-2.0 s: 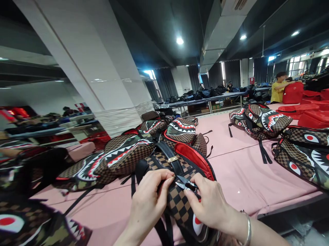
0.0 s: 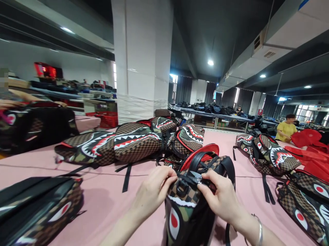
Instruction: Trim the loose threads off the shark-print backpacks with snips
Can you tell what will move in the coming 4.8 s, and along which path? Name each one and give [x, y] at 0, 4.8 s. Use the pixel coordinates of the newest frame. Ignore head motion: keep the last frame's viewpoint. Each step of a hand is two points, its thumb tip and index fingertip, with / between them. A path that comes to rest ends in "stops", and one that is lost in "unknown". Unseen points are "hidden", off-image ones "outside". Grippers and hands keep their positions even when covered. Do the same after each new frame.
checkered shark-print backpack: [196, 202] [224, 217]
black thread snips with red tie: [199, 179] [252, 210]
left hand: [175, 177]/[175, 181] [202, 219]/[204, 214]
right hand: [201, 186]/[200, 182] [256, 215]/[251, 211]

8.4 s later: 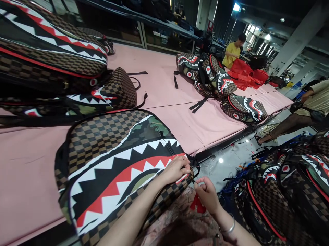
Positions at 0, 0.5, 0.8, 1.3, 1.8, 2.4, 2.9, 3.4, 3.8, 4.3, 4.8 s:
checkered shark-print backpack: [124, 172] [125, 175] [125, 171] [128, 172] [132, 169] [140, 168] [138, 171] [136, 173] [138, 171] [134, 171] [134, 172]
black thread snips with red tie: [197, 185] [199, 179] [195, 189] [183, 190] [199, 172] [197, 169] [186, 178] [185, 179] [199, 170] [198, 168] [197, 168]
left hand: [189, 171]/[188, 174] [182, 160]/[183, 164] [171, 179]/[182, 173] [173, 182]/[177, 185] [169, 206]/[174, 199] [159, 221]/[165, 208] [157, 224]/[164, 212] [159, 221]/[164, 212] [165, 216]/[166, 214] [176, 178]/[175, 183] [175, 177]/[174, 183]
right hand: [195, 184]/[197, 186] [195, 177]/[197, 180] [193, 194]/[193, 188] [183, 196]/[183, 191] [200, 176]/[199, 172] [196, 171]/[194, 171] [190, 175]/[187, 176] [189, 177]/[186, 178] [197, 171]/[195, 170] stops

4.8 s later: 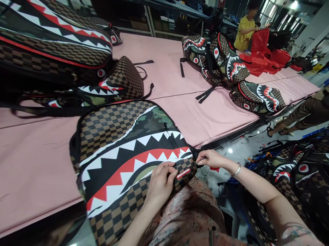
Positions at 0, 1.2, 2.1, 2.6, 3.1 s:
checkered shark-print backpack: [133, 164] [125, 167] [115, 168] stops
black thread snips with red tie: [199, 162] [197, 162] [195, 164] stops
left hand: [175, 171]/[175, 176] [132, 211]/[134, 211] [111, 222]/[118, 219] stops
right hand: [199, 164]/[197, 164] [196, 166]/[194, 165] [195, 167]/[193, 166] [195, 167]/[192, 166] [193, 169]/[190, 168]

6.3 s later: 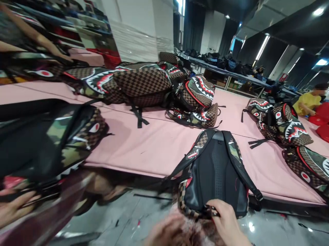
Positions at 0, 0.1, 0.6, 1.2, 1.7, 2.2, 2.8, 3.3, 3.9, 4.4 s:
black thread snips with red tie: [212, 209] [215, 212] [216, 204] [208, 192] [205, 193] [203, 192] [194, 166] [196, 168] [192, 182] [192, 183]
left hand: [173, 214]/[177, 214] [164, 201]/[167, 199] [177, 189]/[179, 176] [190, 196]/[185, 179] [193, 198]/[188, 182] [194, 198]/[189, 183] [192, 191]/[177, 174] [179, 188]/[181, 185] [184, 191]/[183, 186] [187, 190]/[185, 187]
right hand: [214, 212]/[204, 208] [215, 215]/[210, 208] [211, 208]/[211, 201] [207, 196]/[206, 190] [207, 198]/[206, 195] [203, 198]/[202, 194] [187, 168]/[193, 172] [197, 171]/[195, 167] [197, 183]/[193, 181] [197, 185]/[194, 183]

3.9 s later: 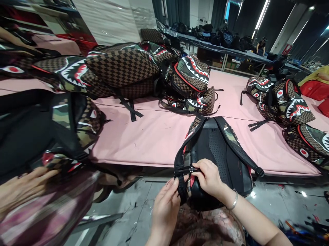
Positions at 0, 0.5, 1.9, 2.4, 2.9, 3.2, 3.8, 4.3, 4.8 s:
checkered shark-print backpack: [216, 161] [218, 160] [220, 160] [219, 162] [213, 173] [217, 169] [216, 166] [217, 167] [216, 169]
black thread snips with red tie: [190, 170] [190, 172] [190, 181] [195, 181] [185, 185] [175, 204] [167, 204] [169, 201] [166, 215]
left hand: [181, 180]/[181, 176] [185, 180]/[183, 176] [187, 186]/[183, 180] [181, 214]/[178, 198] outside/[51, 239] [144, 231]/[138, 194] [154, 230]/[151, 192] [153, 227]/[153, 192] [153, 211]/[160, 208]
right hand: [195, 171]/[191, 169] [196, 172]/[192, 171] [187, 181]/[180, 177] [187, 180]/[187, 190] [183, 190]/[180, 179] [182, 204]/[175, 200] [175, 204]/[169, 203] [178, 199]/[173, 202] [173, 216]/[162, 210]

